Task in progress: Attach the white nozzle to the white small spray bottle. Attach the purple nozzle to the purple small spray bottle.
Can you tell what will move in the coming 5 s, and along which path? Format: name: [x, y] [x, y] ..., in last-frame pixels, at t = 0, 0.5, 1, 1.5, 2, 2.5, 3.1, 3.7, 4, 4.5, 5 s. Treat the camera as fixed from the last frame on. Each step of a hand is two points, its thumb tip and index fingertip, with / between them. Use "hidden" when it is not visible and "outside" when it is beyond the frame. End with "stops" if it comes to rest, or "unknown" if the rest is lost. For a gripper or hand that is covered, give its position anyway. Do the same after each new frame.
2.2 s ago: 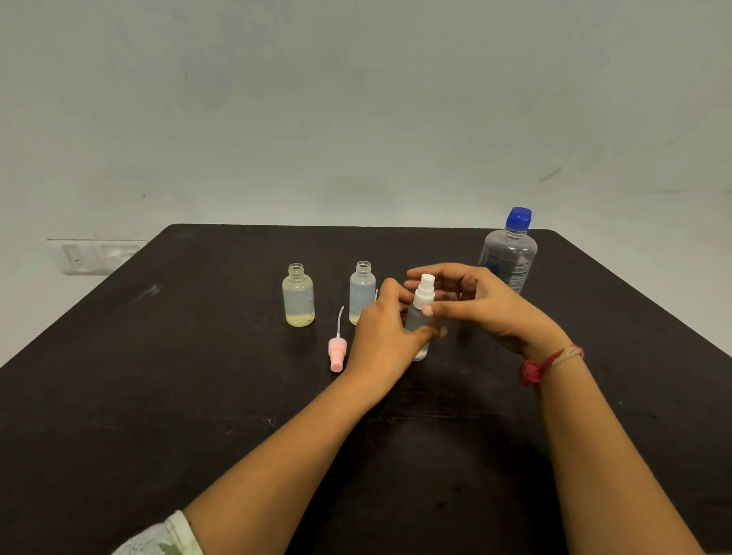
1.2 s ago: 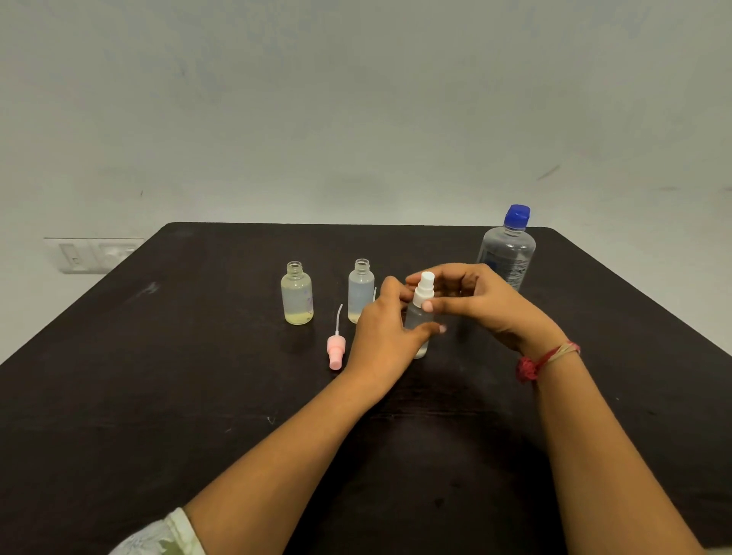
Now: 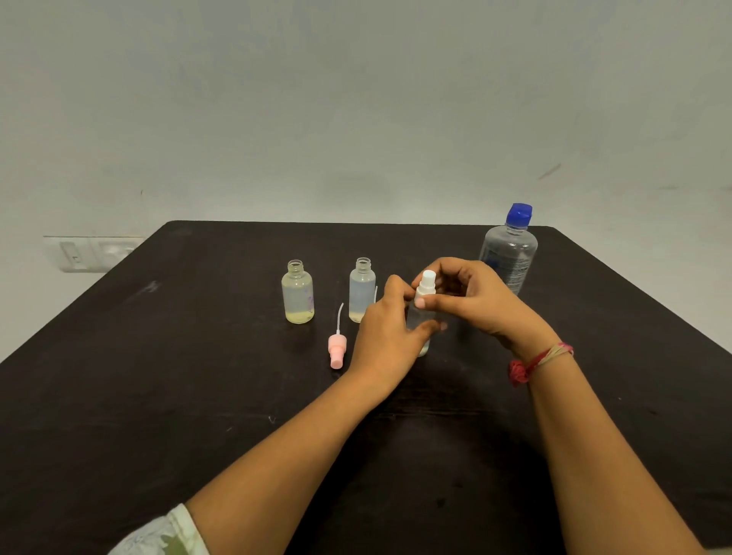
white spray nozzle: [427, 286] [428, 281] [430, 266] [435, 257] stops
small clear bottle for white nozzle: [420, 326] [421, 318] [421, 304] [426, 298] stops
purple spray nozzle: hidden hidden [378, 336] [378, 336] [375, 331] [396, 314] [457, 244] [469, 256] [460, 260] [418, 264] [409, 274]
small clear bottle for purple nozzle: [363, 289] [363, 289] [363, 289] [360, 288] [359, 285] [359, 286] [371, 291] [391, 303] [394, 305] [402, 311] [401, 313]
left hand: [445, 319]/[415, 299] [439, 326]/[418, 278] [379, 278]/[354, 243] [380, 288]/[352, 261] [373, 283]/[350, 258] [373, 280]/[356, 266] [387, 285]/[367, 271] [408, 300]/[389, 284] [411, 302]/[393, 285] [421, 309]/[403, 288] [420, 308]/[401, 288]
right hand: [415, 302]/[414, 287] [408, 308]/[416, 286] [418, 286]/[442, 247] [423, 280]/[465, 229] [362, 346]/[376, 315] [391, 322]/[398, 306] [470, 229]/[447, 256] [476, 235]/[464, 264] [468, 240]/[457, 266] [417, 255]/[425, 263] [406, 272]/[407, 271]

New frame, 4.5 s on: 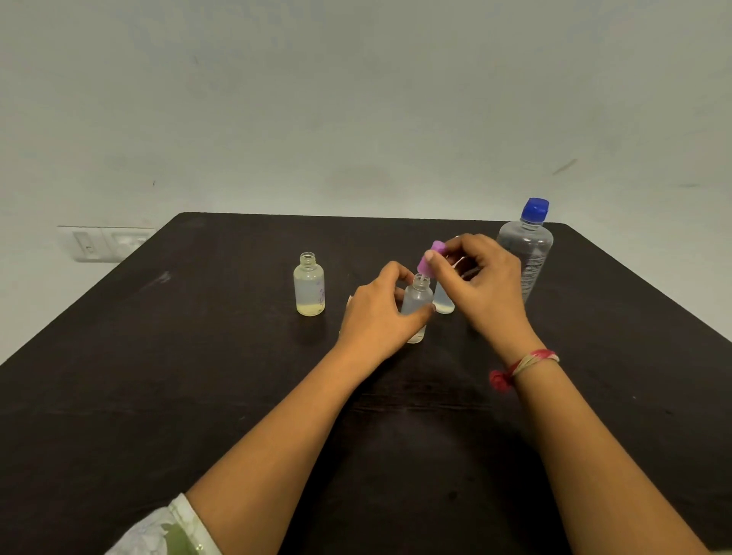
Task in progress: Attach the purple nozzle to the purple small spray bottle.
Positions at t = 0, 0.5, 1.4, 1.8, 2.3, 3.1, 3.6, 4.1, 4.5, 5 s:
purple spray nozzle: [431, 259] [421, 268] [422, 272] [422, 272] [422, 272] [423, 272] [424, 272] [424, 270] stops
left hand: [434, 304]/[415, 282] [433, 303]/[413, 283] [432, 306]/[411, 286] [432, 305]/[411, 285] [433, 303]/[412, 285] [434, 305]/[413, 285] [435, 306]/[413, 284] [434, 303]/[415, 282] [431, 302]/[413, 282] [424, 276]/[403, 210]
right hand: [431, 250]/[438, 257] [419, 267]/[420, 265] [417, 284]/[411, 250] [419, 290]/[413, 258] [420, 291]/[414, 260] [418, 291]/[414, 259] [417, 291]/[415, 265] [410, 287]/[414, 268] [407, 285]/[411, 270] [406, 280]/[420, 255]

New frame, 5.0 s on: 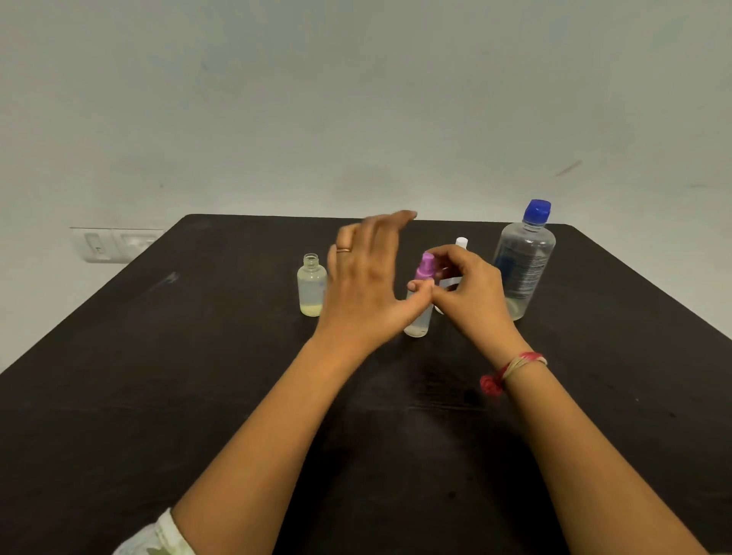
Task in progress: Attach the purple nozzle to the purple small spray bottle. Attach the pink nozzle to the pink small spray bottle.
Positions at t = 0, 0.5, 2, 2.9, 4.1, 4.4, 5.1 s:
pink spray nozzle: [348, 338] [348, 338] [404, 248] [369, 281] stops
small yellowish bottle for pink nozzle: [311, 288] [311, 288] [362, 319] [366, 325] stops
left hand: [427, 277]/[407, 212] [332, 265]/[299, 234] [385, 321]/[369, 296] [385, 325]/[375, 301] stops
right hand: [410, 281]/[423, 257] [376, 318]/[349, 299] [401, 253]/[413, 233] [369, 289]/[372, 257] [370, 294]/[364, 261] [369, 291]/[361, 248] [357, 299]/[372, 260]

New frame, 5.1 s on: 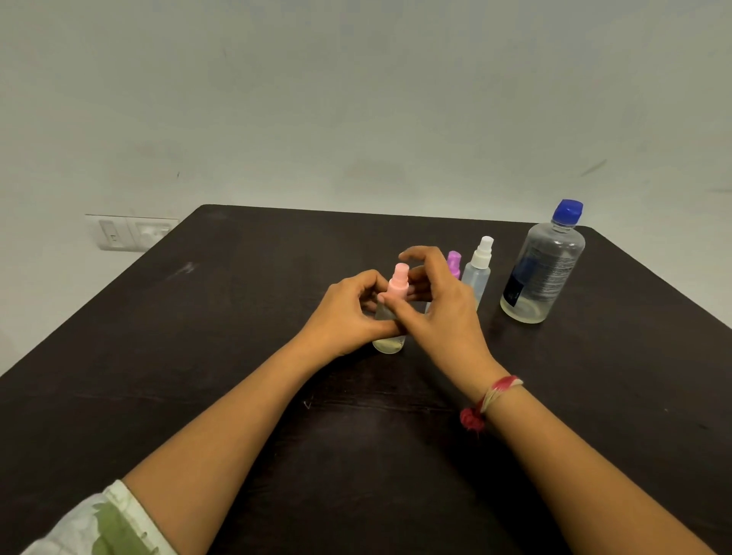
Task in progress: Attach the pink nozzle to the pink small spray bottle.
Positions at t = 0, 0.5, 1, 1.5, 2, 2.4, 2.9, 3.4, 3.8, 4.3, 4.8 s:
right hand: [380, 296]/[396, 256] [388, 299]/[398, 251] [390, 301]/[398, 250] [390, 300]/[399, 252] [386, 300]/[396, 251] [386, 299]/[400, 245] [386, 296]/[403, 245] [384, 295]/[406, 239] [386, 295]/[410, 238] [387, 294]/[401, 241] [388, 294]/[387, 262]

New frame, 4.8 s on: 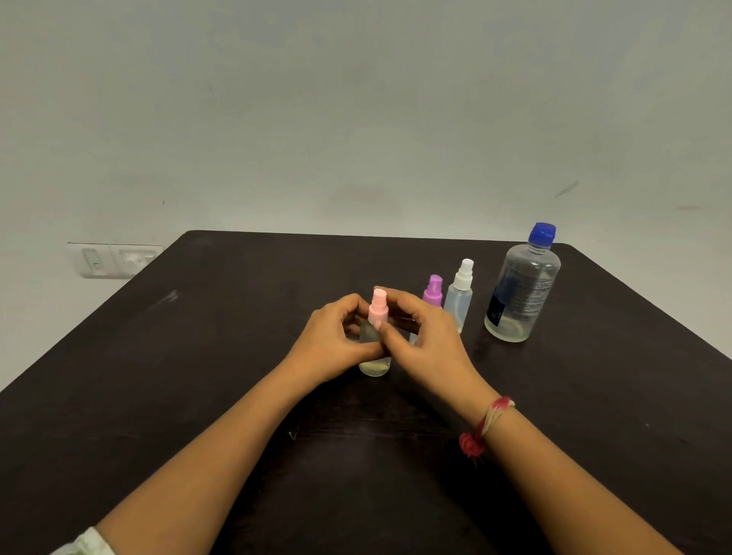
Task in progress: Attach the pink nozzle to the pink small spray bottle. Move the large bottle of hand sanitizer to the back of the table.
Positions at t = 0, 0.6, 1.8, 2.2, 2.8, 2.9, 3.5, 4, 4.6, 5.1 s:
large sanitizer bottle with blue cap: [523, 287] [523, 287] [523, 287] [523, 287] [523, 287] [523, 287] [523, 287] [522, 273] [437, 236] [393, 219]
left hand: [390, 344]/[380, 322] [392, 349]/[383, 322] [394, 346]/[385, 322] [392, 348]/[386, 323] [397, 342]/[380, 295] [377, 315]/[368, 289] [335, 316]/[339, 287] [330, 319]/[341, 293] [372, 280]/[374, 269] [394, 256]/[375, 236]
right hand: [372, 319]/[370, 287] [378, 319]/[375, 300] [372, 316]/[373, 296] [372, 315]/[376, 300] [499, 245]/[555, 225] [531, 245]/[584, 235] [493, 283]/[571, 258] [481, 296]/[529, 272] [428, 278]/[443, 251] [390, 253]/[403, 240]

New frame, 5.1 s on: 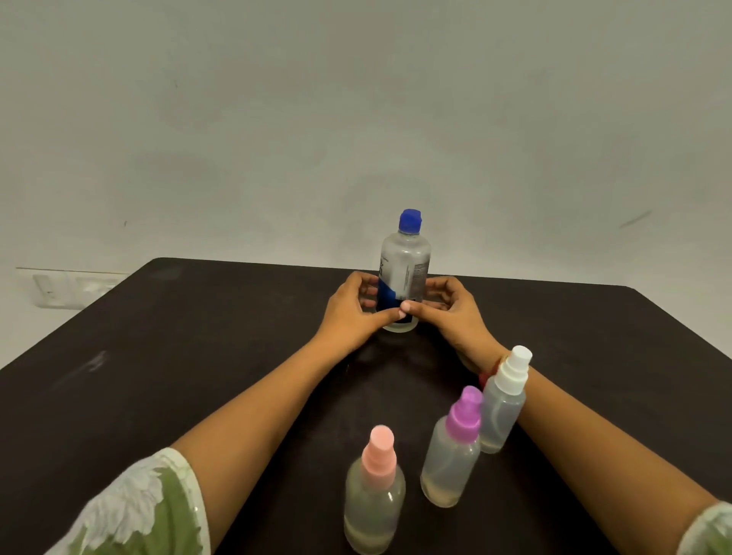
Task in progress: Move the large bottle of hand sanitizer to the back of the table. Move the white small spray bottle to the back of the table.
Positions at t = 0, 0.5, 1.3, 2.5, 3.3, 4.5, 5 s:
white spray nozzle: [515, 371] [515, 371] [515, 371] [515, 369] [476, 342] [348, 241] [348, 238]
small clear bottle for white nozzle: [499, 418] [499, 418] [499, 418] [497, 416] [453, 382] [346, 272] [347, 269]
large sanitizer bottle with blue cap: [404, 275] [388, 250] [390, 248] stops
left hand: [405, 310]/[381, 280] [389, 283]/[369, 256] [384, 292]/[372, 260] [365, 354]/[363, 329] [387, 367]/[386, 341] [346, 277]/[340, 262] [344, 283]/[340, 268]
right hand: [400, 307]/[419, 285] [391, 281]/[407, 263] [399, 286]/[409, 257] [519, 410]/[489, 369] [444, 392]/[455, 352] [345, 280]/[355, 266] [352, 284]/[355, 261]

